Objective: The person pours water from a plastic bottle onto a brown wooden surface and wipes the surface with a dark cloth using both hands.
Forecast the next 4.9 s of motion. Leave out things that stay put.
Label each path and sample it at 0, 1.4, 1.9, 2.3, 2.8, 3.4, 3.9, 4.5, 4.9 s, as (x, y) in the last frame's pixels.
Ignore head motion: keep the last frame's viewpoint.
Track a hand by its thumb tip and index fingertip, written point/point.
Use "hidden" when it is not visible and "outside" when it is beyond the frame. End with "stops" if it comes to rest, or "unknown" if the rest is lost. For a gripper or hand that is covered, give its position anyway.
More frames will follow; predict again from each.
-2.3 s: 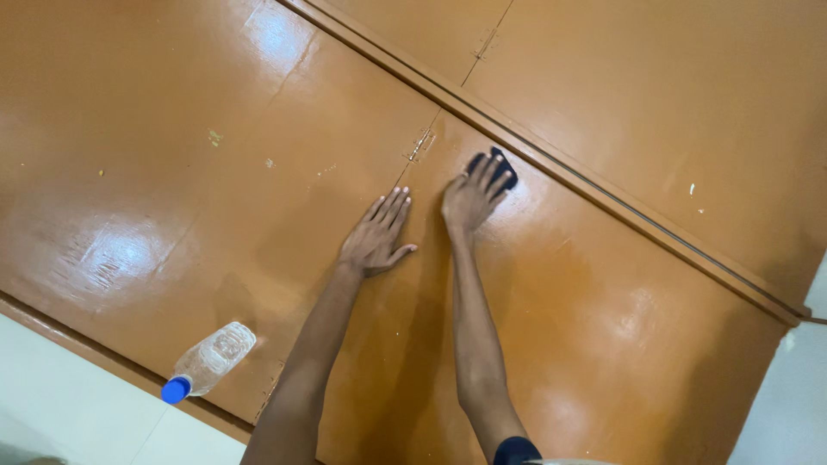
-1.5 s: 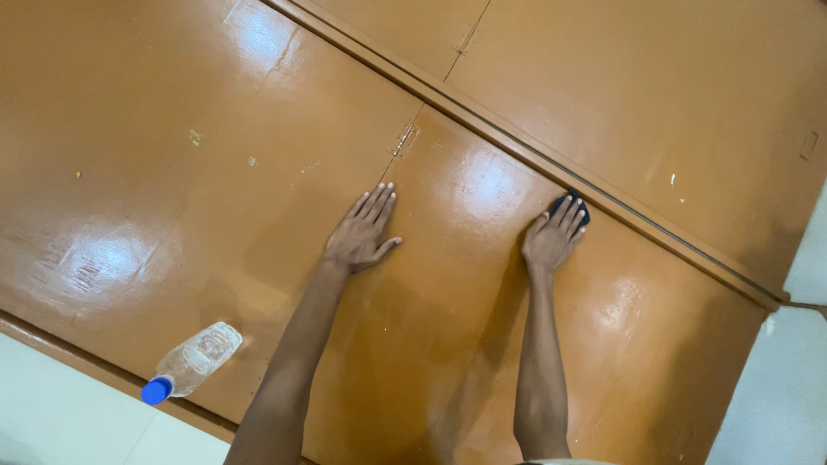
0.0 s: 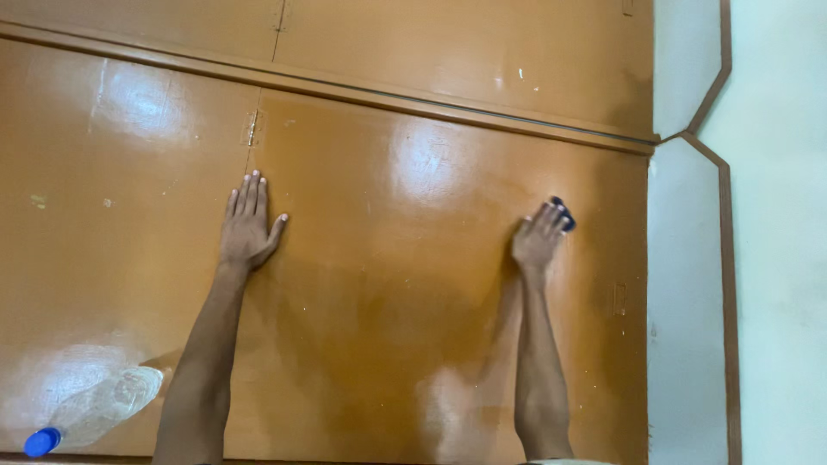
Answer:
dark cloth: (558, 216) (578, 174) (633, 197) (506, 196) (650, 239) (651, 353) (728, 431) (739, 374) (712, 402)
left hand: (287, 213)/(260, 178) (390, 152)/(386, 126) (392, 153)/(388, 126) (390, 148)/(385, 123) (409, 125)/(401, 98) (439, 246)/(424, 208) (499, 329)/(497, 290) (585, 346)/(586, 307) (590, 338)/(591, 300)
right hand: (527, 215)/(552, 202) (556, 184)/(572, 165) (610, 201)/(631, 187) (493, 217)/(501, 192) (630, 246)/(649, 230) (641, 356)/(655, 341) (673, 431)/(709, 416) (691, 379)/(717, 356) (686, 420)/(691, 390)

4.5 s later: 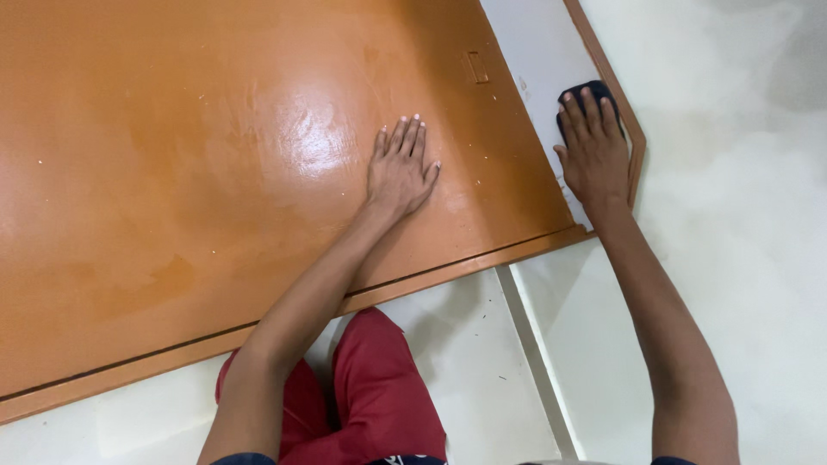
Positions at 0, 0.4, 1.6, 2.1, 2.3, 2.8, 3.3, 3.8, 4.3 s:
dark cloth: (588, 110) (584, 161) (592, 94) (546, 25) (543, 48) (580, 52) outside outside outside
left hand: (435, 163)/(418, 122) (436, 151)/(419, 111) (434, 152)/(417, 111) (435, 146)/(415, 108) (435, 144)/(415, 104) (441, 145)/(427, 98) (441, 61)/(426, 27) (399, 23)/outside (394, 25)/outside
right hand: (553, 146)/(562, 106) (572, 195)/(564, 163) (574, 132)/(573, 89) (530, 66)/(527, 25) (533, 81)/(527, 45) (556, 93)/(559, 48) (526, 39)/outside outside outside

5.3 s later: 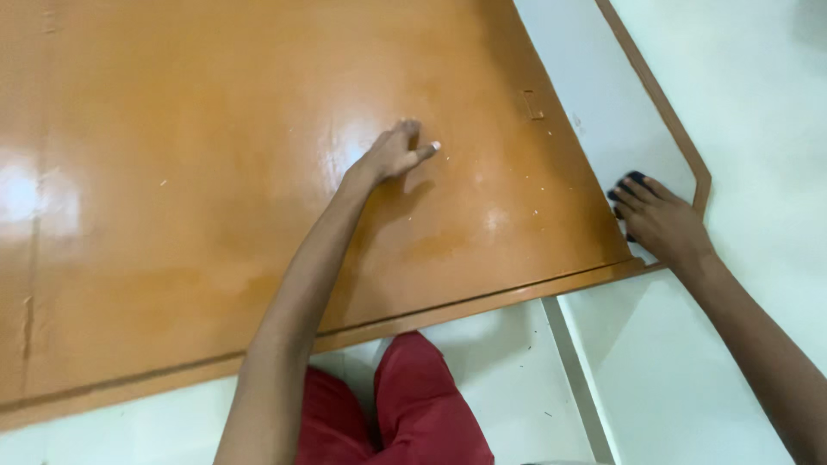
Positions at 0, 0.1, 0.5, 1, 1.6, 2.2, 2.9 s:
dark cloth: (629, 196) (625, 204) (531, 307) (476, 370) (542, 429) (541, 407) (539, 379)
clear plastic bottle with blue cap: hidden outside outside (2, 247) (633, 452) hidden hidden
brown hinged wooden lid: (304, 149) (304, 149) (304, 149) (304, 149) (304, 149) (304, 149) (314, 128)
left hand: (433, 150)/(416, 128) (396, 184)/(380, 164) (82, 293)/(19, 284) (102, 218)/(19, 200) (601, 447)/(618, 392) (545, 154)/(566, 143) (517, 188)/(506, 178)
right hand: (631, 222)/(622, 199) (625, 229)/(619, 215) (539, 306)/(530, 287) (501, 369)/(481, 357) (549, 396)/(586, 392) (512, 373)/(533, 377) (570, 352)/(584, 364)

